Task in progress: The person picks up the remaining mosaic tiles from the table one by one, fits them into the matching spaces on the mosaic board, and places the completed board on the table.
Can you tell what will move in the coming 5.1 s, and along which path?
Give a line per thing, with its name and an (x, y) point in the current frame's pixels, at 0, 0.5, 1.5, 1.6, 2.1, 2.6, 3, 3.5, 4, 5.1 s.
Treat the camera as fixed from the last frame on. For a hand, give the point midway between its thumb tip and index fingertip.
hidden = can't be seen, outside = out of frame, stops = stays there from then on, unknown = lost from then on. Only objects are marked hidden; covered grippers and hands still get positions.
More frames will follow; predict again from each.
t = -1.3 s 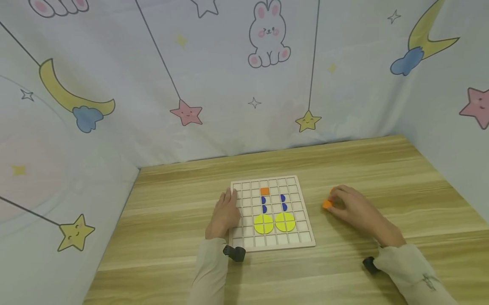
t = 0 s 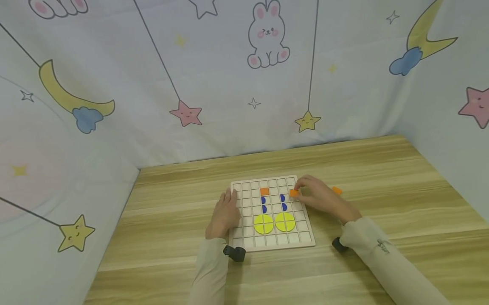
orange square tile: (293, 193) (286, 192) (276, 191) stops
right hand: (289, 193) (280, 192) (272, 190) (271, 190) (270, 190) (270, 190) (269, 190) (269, 190) (269, 189) (283, 183)

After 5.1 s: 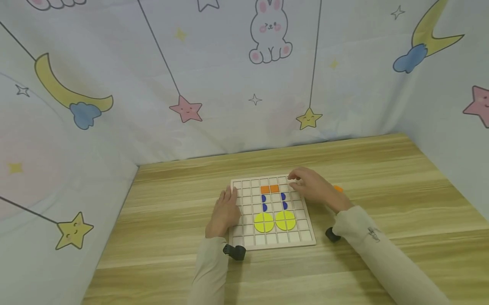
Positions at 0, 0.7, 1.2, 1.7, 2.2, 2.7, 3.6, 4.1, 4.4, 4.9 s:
orange square tile: (338, 189) hidden hidden (337, 189) (336, 189) (336, 190) (308, 181) (296, 182) (289, 185) (284, 187)
right hand: (284, 181) (305, 180) (318, 183) (328, 187) (333, 191) (333, 190) (306, 182) (294, 183) (286, 185) (282, 187)

